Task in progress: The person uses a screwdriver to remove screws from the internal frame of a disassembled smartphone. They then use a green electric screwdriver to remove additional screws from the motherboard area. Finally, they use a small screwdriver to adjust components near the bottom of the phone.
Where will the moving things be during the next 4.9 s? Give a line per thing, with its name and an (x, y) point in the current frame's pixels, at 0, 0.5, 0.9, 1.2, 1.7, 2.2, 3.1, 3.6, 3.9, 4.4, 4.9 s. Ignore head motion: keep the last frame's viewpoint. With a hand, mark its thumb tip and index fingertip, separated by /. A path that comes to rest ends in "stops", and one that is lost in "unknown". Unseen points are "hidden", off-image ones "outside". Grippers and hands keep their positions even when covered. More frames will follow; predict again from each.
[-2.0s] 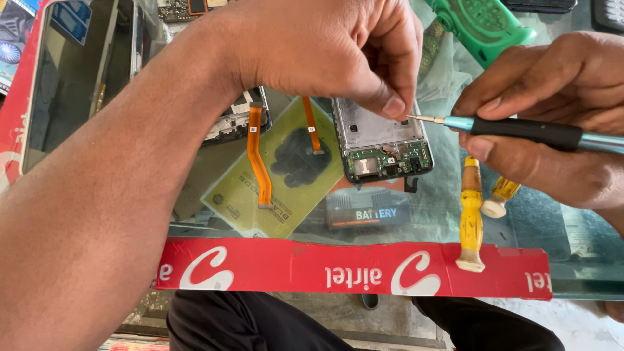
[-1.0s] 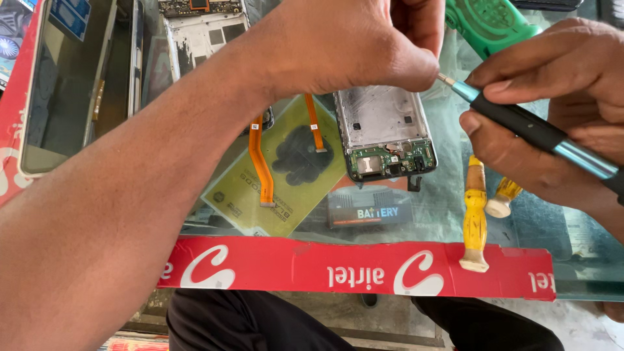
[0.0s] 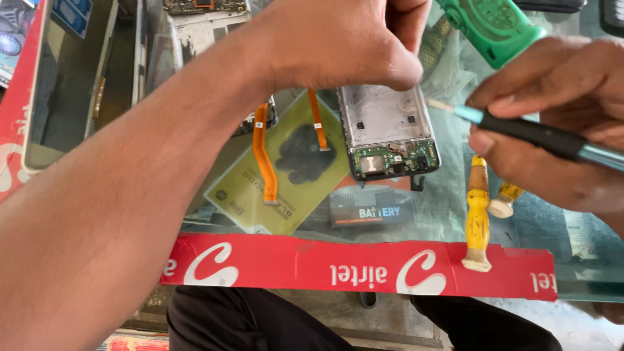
black and teal precision screwdriver: (538, 136) (498, 190) (491, 191) (492, 190) (502, 171) (490, 187) (492, 191) (491, 189) (498, 188) stops
left hand: (407, 79)/(389, 65) (367, 150)/(398, 125) (358, 167)/(407, 145) (359, 168)/(408, 146) (358, 168)/(403, 145) stops
right hand: (481, 138)/(509, 99) (453, 197)/(438, 169) (451, 209)/(432, 181) (448, 202)/(433, 174) (421, 184)/(418, 150) (450, 199)/(435, 177) (454, 208)/(425, 182) (443, 204)/(432, 177) (445, 187)/(443, 160) (454, 207)/(439, 180) (449, 204)/(437, 176)

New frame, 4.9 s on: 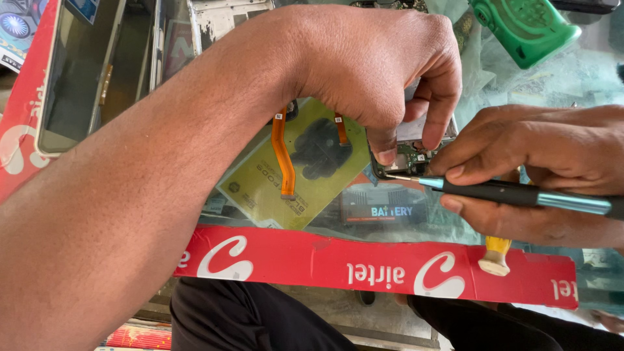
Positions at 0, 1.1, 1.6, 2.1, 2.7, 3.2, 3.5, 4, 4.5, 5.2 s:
black and teal precision screwdriver: (515, 194) (518, 193) (513, 191) (527, 185) (510, 193) (520, 189) (515, 188) (523, 186) (548, 172) (556, 181)
left hand: (375, 166)/(418, 143) (376, 167)/(418, 147) (375, 165)/(420, 141) (379, 168)/(420, 141) (379, 168)/(415, 139) (377, 170)/(416, 142) (377, 165)/(417, 147) (374, 166)/(418, 143) (381, 160)/(426, 144) (371, 158)/(437, 156)
right hand: (462, 206)/(452, 177) (459, 198)/(472, 179) (459, 211)/(454, 184) (446, 180)/(462, 161) (450, 202)/(461, 181) (455, 191)/(462, 171) (452, 189)/(458, 169) (467, 194)/(469, 166) (482, 174)/(502, 135) (496, 186)/(511, 153)

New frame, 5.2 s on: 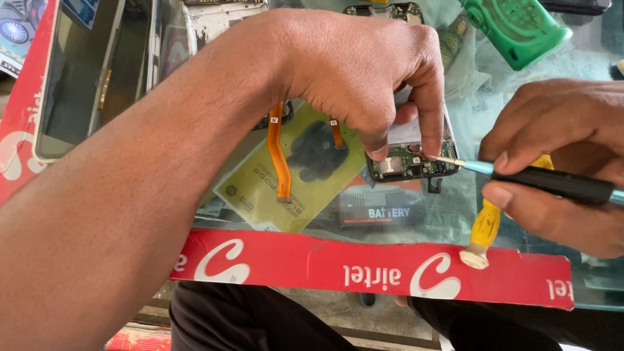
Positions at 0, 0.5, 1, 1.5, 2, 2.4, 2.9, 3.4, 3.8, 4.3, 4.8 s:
black and teal precision screwdriver: (552, 181) (556, 180) (554, 179) (548, 181) (510, 195) (506, 193) (504, 199) (503, 202) (512, 194) (508, 201) (502, 229)
left hand: (368, 160)/(434, 157) (370, 167)/(425, 152) (369, 160)/(416, 152) (364, 159)/(407, 149) stops
right hand: (493, 187)/(506, 154) (493, 177)/(502, 158) (488, 175)/(500, 156) (479, 175)/(491, 157) (457, 199)/(453, 174) (457, 202)/(446, 174) (455, 206)/(454, 177) (452, 207)/(453, 181) (461, 200)/(462, 177) (460, 205)/(454, 185) (450, 217)/(449, 200)

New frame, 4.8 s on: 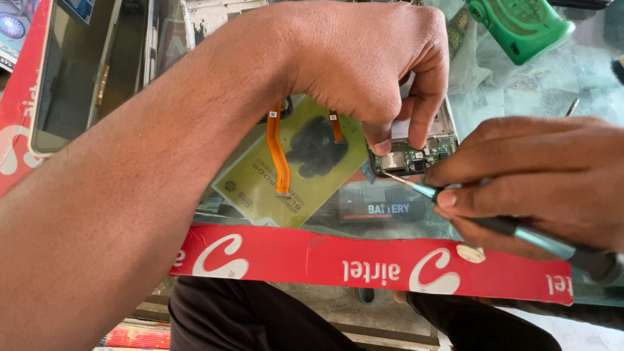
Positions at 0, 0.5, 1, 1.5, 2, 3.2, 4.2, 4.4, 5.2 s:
black and teal precision screwdriver: (502, 224) (533, 190) (597, 131) outside outside outside (490, 77) (493, 65) (493, 65)
green electric screwdriver: (515, 19) (515, 19) (515, 19) (515, 19) (515, 19) (515, 19) (515, 19) (515, 19) outside
left hand: (369, 152)/(407, 140) (369, 152)/(409, 145) (366, 155)/(409, 145) (352, 150)/(396, 141) (363, 129)/(375, 116) (386, 29)/outside (374, 41)/(374, 28) (372, 43)/(375, 28) (390, 59)/(385, 37)
right hand: (450, 213)/(448, 196) (456, 181)/(484, 158) (519, 129)/(551, 103) (519, 78)/(562, 57) (508, 81)/(543, 61) (543, 22)/outside (464, 109)/(464, 71) (473, 79)/(480, 57) (451, 29)/outside

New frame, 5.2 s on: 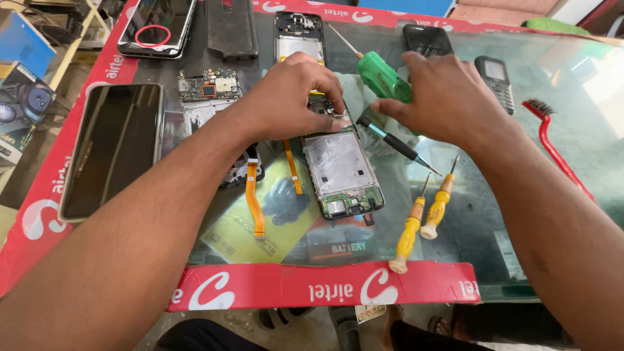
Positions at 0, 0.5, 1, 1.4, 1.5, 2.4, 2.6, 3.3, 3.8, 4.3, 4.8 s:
green electric screwdriver: (387, 82) (504, 106) (473, 156) (466, 159) (465, 155) (466, 143) (467, 145) (471, 147) (471, 149) (474, 148) (481, 148)
left hand: (341, 131)/(335, 115) (335, 136)/(339, 111) (323, 140)/(348, 117) (324, 136)/(347, 116) (326, 136)/(348, 114) (328, 135)/(352, 112) stops
right hand: (384, 107)/(416, 62) (493, 119)/(474, 86) (489, 170)/(439, 141) (460, 179)/(441, 149) (457, 180)/(447, 148) (454, 167)/(447, 133) (453, 170)/(444, 138) (458, 170)/(447, 137) (458, 174)/(448, 141) (467, 175)/(455, 139) (469, 177)/(459, 139)

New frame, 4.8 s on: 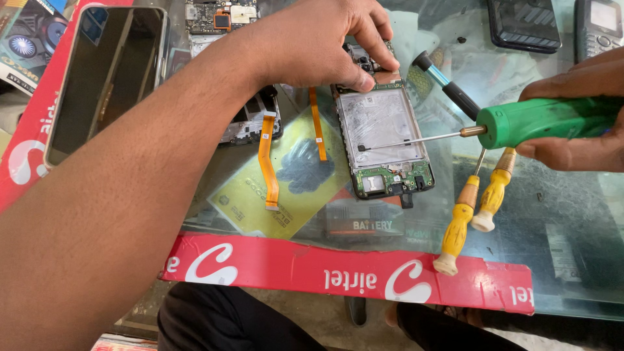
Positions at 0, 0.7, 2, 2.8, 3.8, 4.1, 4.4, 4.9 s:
green electric screwdriver: (548, 122) (555, 123) (544, 124) (543, 130) (539, 132) (545, 132) stops
right hand: (523, 156)/(518, 109) (534, 153)/(518, 121) (517, 155)/(509, 113) (526, 162)/(506, 125) stops

